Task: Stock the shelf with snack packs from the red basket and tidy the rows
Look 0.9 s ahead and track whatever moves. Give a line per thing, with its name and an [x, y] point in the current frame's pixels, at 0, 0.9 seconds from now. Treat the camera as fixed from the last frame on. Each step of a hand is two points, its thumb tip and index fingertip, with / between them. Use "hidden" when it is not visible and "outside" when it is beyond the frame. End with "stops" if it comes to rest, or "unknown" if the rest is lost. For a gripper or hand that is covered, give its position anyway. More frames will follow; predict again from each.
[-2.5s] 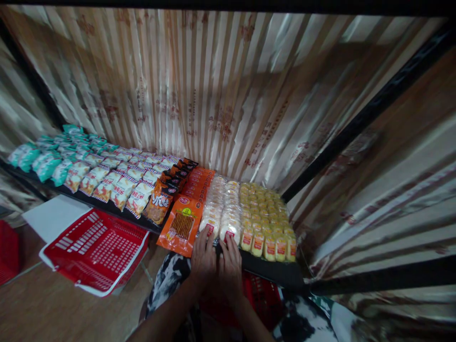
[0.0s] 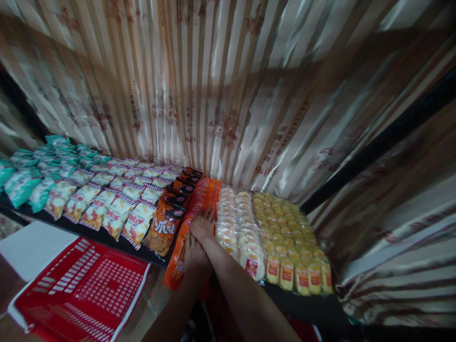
right hand: [191, 222]/[196, 208] [199, 231]/[194, 213]

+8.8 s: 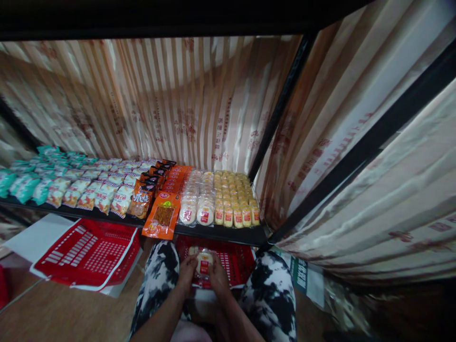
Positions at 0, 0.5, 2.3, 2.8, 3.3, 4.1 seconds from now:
round white cake in clear wrapper with red label: [204, 263] [202, 261] [204, 219] [205, 218] [205, 216] [206, 214]
right hand: [208, 261]/[208, 253] [208, 258]/[207, 252] [213, 222]/[215, 218] [213, 223]/[215, 218] unknown

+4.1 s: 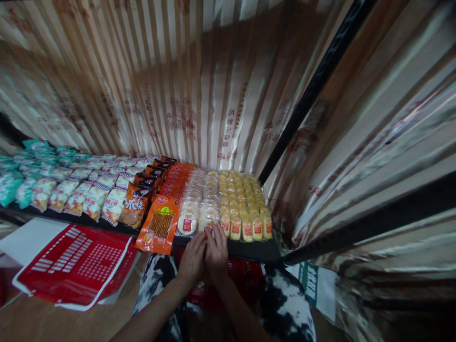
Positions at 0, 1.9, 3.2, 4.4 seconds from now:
left hand: [204, 253]/[209, 239] [208, 183]/[212, 179] [210, 186]/[215, 184] [211, 230]/[213, 224]
right hand: [208, 241]/[205, 229] [211, 235]/[208, 226] [208, 229]/[206, 222] [218, 222]/[215, 209]

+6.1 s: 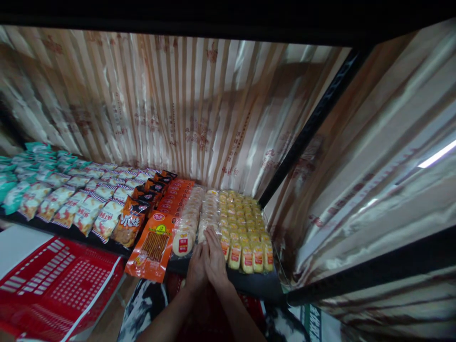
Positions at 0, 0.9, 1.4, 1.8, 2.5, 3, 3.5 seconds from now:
round white cake in clear wrapper with red label: [206, 239] [205, 240] [205, 245] stops
left hand: [209, 255]/[213, 244] [188, 250]/[188, 237] stops
right hand: [206, 244]/[204, 231] [205, 247]/[202, 233] [192, 226]/[188, 215] [179, 215]/[178, 209] [180, 209]/[180, 203] [183, 206]/[181, 201] [204, 237]/[198, 227]

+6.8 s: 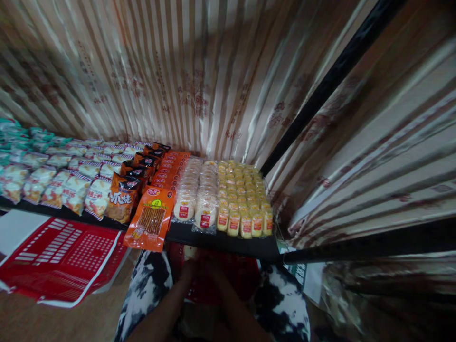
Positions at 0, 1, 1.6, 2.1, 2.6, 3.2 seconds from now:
round white cake in clear wrapper with red label: hidden [202, 270] [201, 279] [197, 284] [191, 274] [187, 239]

